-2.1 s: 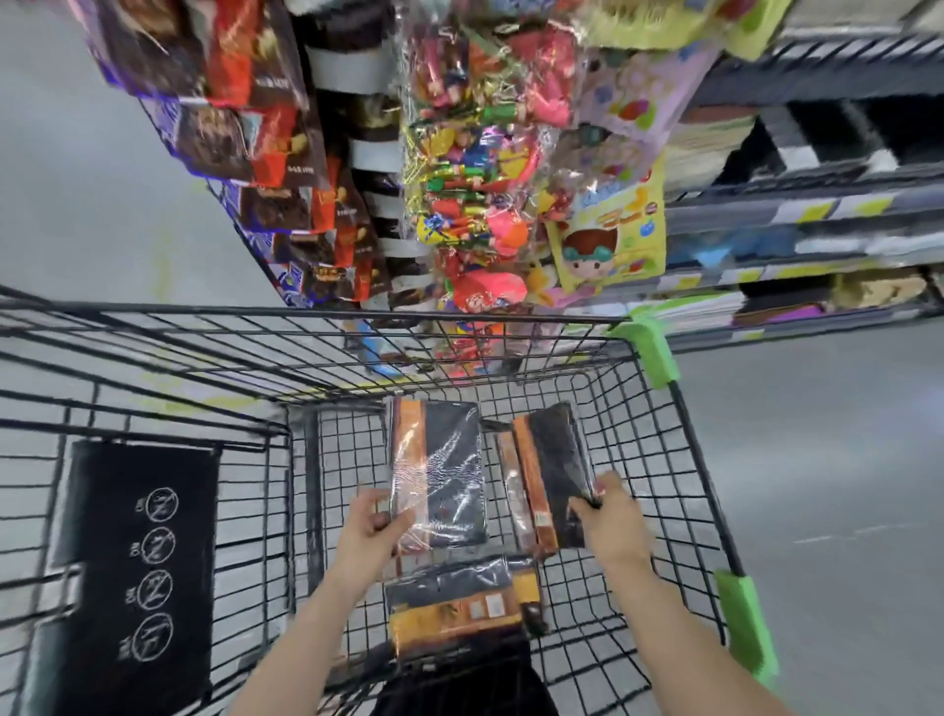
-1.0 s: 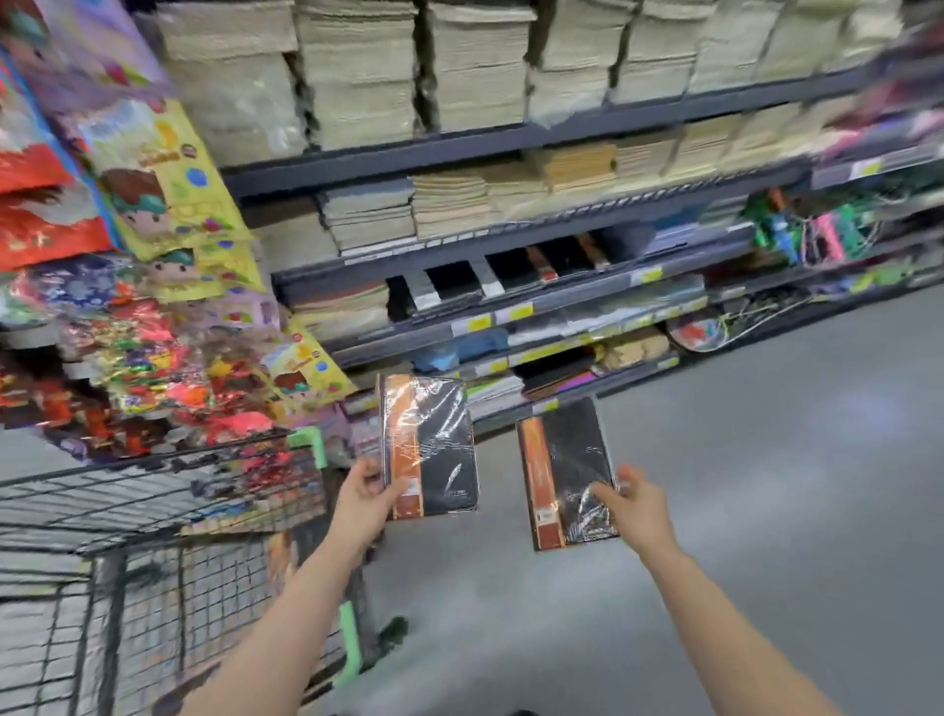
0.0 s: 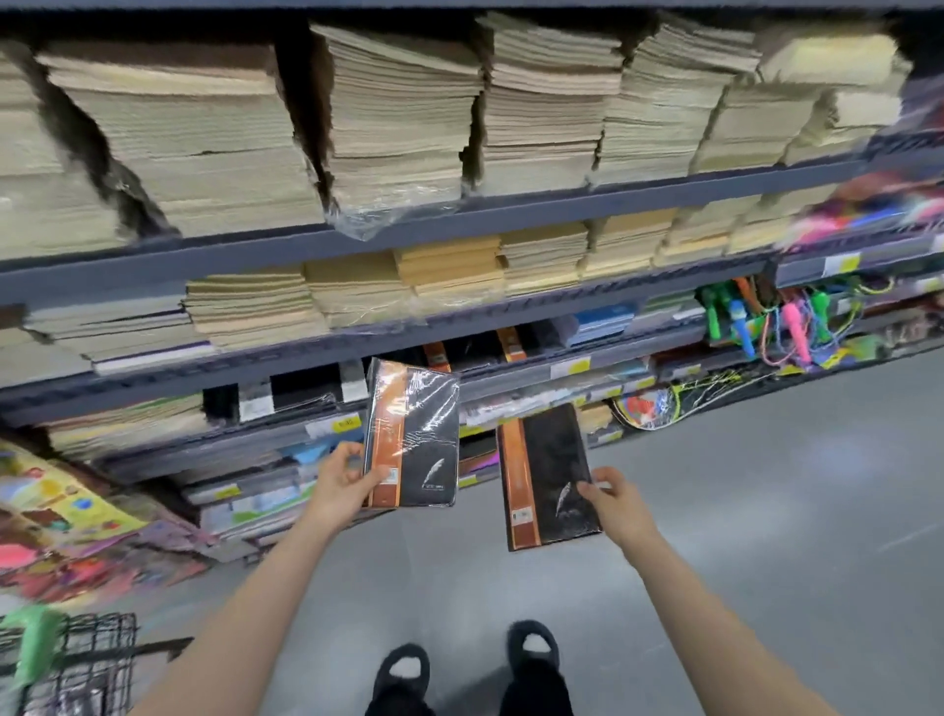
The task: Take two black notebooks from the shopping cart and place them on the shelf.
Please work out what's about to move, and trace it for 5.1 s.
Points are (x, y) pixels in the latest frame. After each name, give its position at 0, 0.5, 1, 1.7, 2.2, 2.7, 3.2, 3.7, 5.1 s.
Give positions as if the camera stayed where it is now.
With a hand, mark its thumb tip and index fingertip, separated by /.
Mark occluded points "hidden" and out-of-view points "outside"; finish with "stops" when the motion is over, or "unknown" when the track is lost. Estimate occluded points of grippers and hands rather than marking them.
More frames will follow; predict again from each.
large black notebook with orange spine band: (411, 434) (383, 448) (385, 398) (408, 399) (474, 387) (462, 357) stops
large black notebook with orange spine band: (549, 475) (518, 407) (456, 346) (458, 355) hidden hidden hidden hidden hidden
left hand: (388, 469)/(373, 460) (373, 490)/(355, 487) (382, 432)/(360, 426) (412, 441)/(381, 417) (455, 406)/(447, 397) (416, 391)/(410, 384) (418, 390)/(409, 380) (436, 457)/(411, 446) outside
right hand: (581, 486)/(585, 483) (552, 404)/(553, 404) (481, 334)/(481, 341) (467, 367)/(462, 353) (502, 404)/(502, 381) (492, 353)/(487, 338) (501, 359)/(500, 339) (524, 412)/(510, 402) outside

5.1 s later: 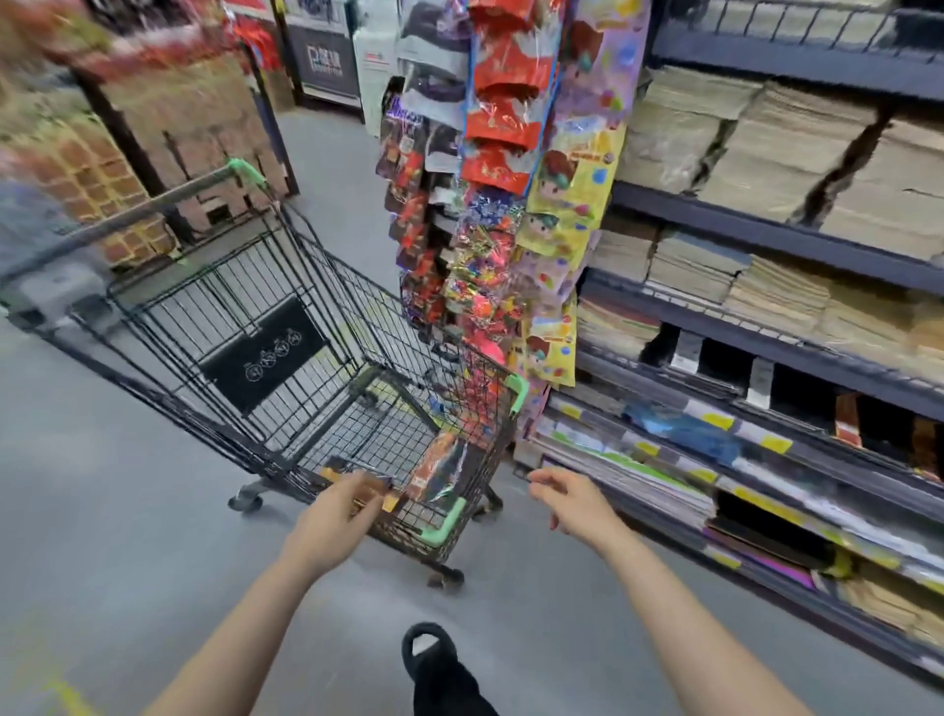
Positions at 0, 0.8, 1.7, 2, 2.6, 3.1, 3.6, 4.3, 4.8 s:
large black notebook with orange spine band: (445, 469) (445, 469) (445, 469) (445, 469) (443, 473) (445, 464) (426, 430) (425, 427) (445, 414)
slim black notebook with yellow-orange band: (358, 481) (358, 481) (354, 485) (379, 434) (376, 401) (376, 401) (384, 405) (376, 392) (396, 351)
left hand: (382, 495)/(385, 491) (320, 384)/(326, 378) (345, 475)/(371, 458) (370, 416)/(379, 396) (393, 461)/(406, 449) (417, 469)/(425, 455) (365, 420)/(370, 405) (366, 386)/(374, 378) (382, 348)/(387, 336)
right hand: (534, 483)/(528, 479) (396, 412)/(399, 412) (362, 470)/(398, 476) (374, 421)/(391, 438) (434, 482)/(469, 490) (447, 466)/(460, 469) (431, 435)/(444, 433) (428, 433)/(440, 430) (447, 421)/(465, 422)

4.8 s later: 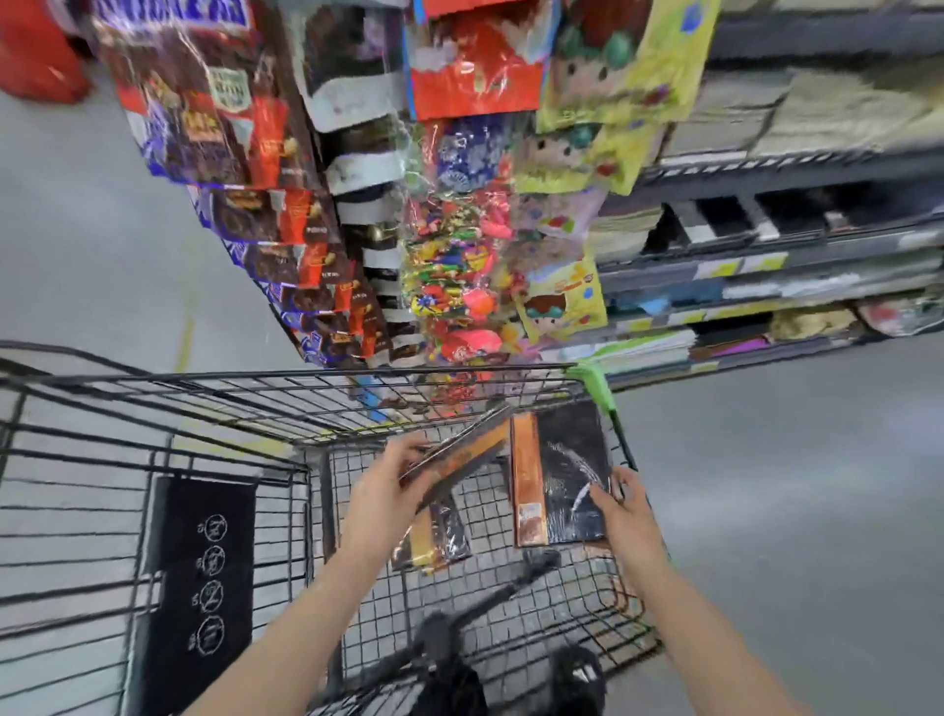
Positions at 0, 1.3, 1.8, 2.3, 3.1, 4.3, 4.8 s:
large black notebook with orange spine band: (561, 474) outside outside (887, 213) (854, 204) stops
slim black notebook with yellow-orange band: (457, 455) (941, 327) outside (862, 243) (823, 242) (902, 197) (891, 200)
left hand: (441, 469)/(425, 443) outside outside (872, 243)/(869, 227) (836, 250)/(837, 240) (865, 230)/(865, 215) (859, 230)/(861, 215)
right hand: (591, 489)/(600, 467) outside outside outside/(937, 203) (909, 220)/(909, 204) outside/(943, 192) (906, 223)/(900, 205)

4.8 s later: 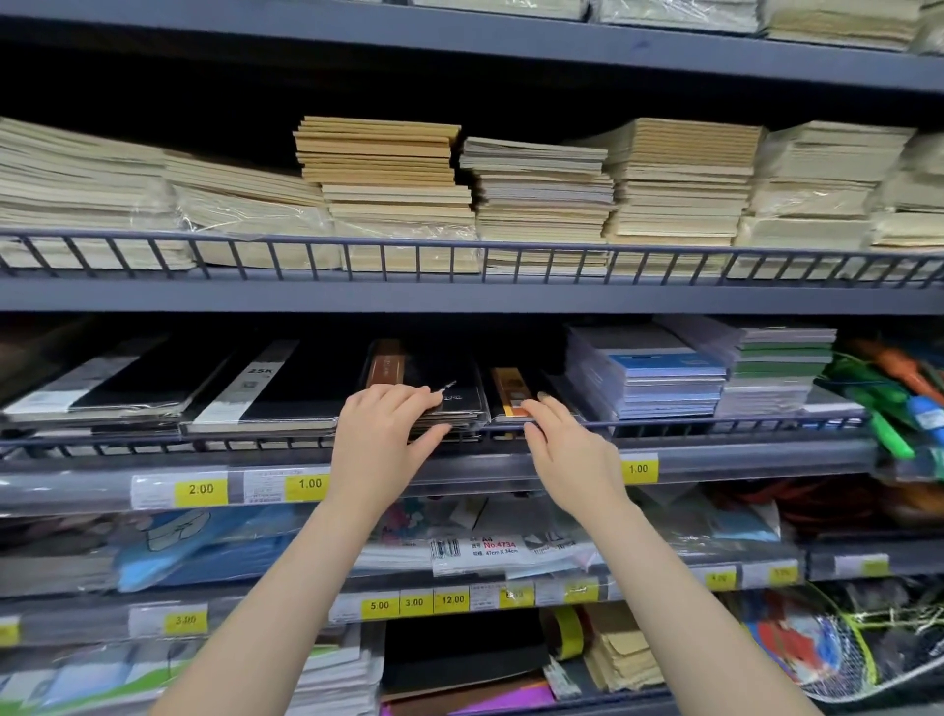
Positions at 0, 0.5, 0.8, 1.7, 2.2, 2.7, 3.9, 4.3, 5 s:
left hand: (442, 429)/(434, 400) (455, 429)/(436, 400) (449, 457)/(432, 409) unknown
right hand: (527, 419)/(523, 394) (529, 437)/(527, 407) (526, 454)/(520, 418) (338, 527)/(318, 591) unknown

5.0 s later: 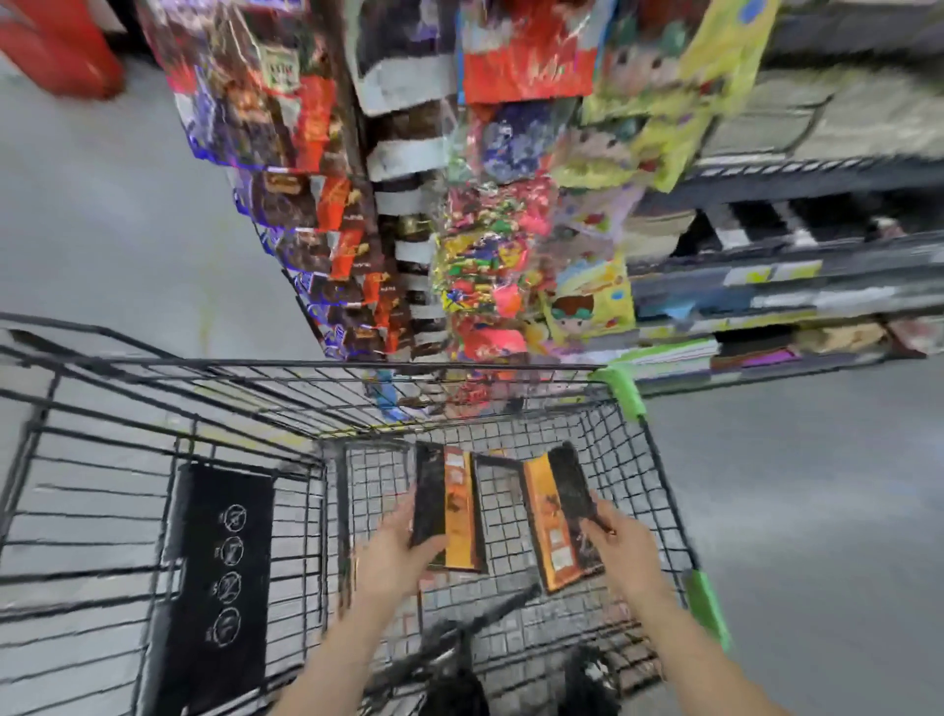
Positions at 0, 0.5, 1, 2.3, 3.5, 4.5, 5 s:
slim black notebook with yellow-orange band: (447, 506) (706, 487) outside outside (920, 244) outside outside
slim black notebook with yellow-orange band: (561, 517) (861, 529) outside outside (927, 206) hidden hidden
left hand: (449, 541)/(420, 491) (707, 523)/(674, 472) outside outside (901, 253)/(934, 237) outside (943, 254)/outside
right hand: (581, 521)/(581, 492) (939, 554)/(913, 519) outside outside outside outside outside

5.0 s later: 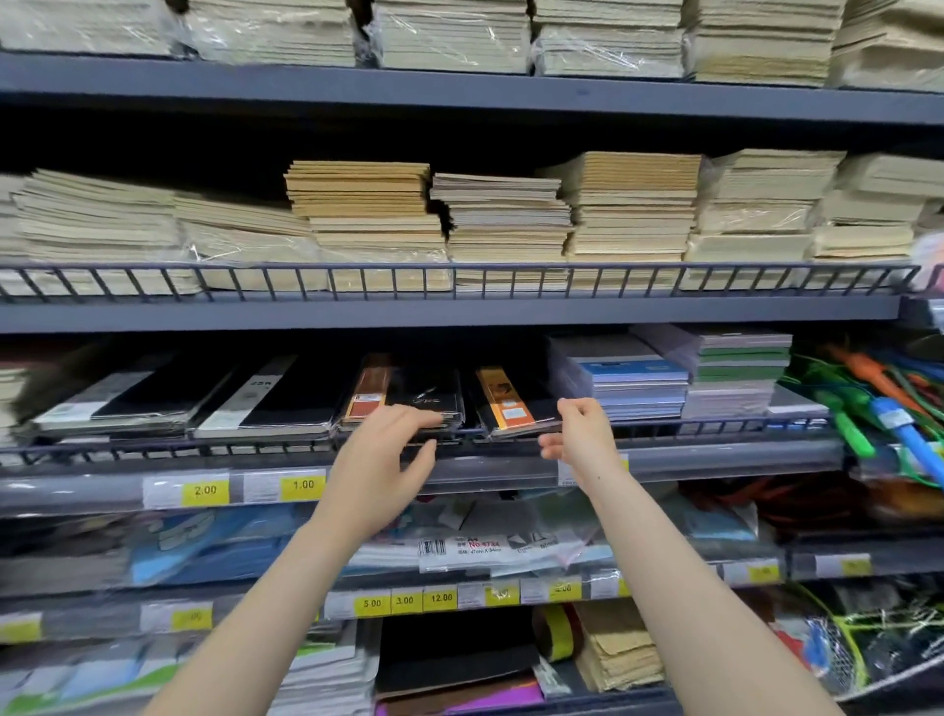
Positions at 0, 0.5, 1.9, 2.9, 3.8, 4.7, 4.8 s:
slim black notebook with yellow-orange band: (516, 400) (507, 397) (509, 388) (507, 388) (500, 386) stops
left hand: (430, 440)/(440, 417) (449, 443)/(445, 407) (524, 430)/(499, 411) (515, 452)/(498, 400) (368, 427)/(339, 400) (373, 408)/(338, 387) (363, 406)/(344, 392)
right hand: (564, 399)/(555, 405) (521, 449)/(516, 417) (538, 418)/(540, 397) (546, 416)/(550, 415) (446, 419)/(459, 392) (442, 407)/(452, 390) (450, 403)/(452, 392)

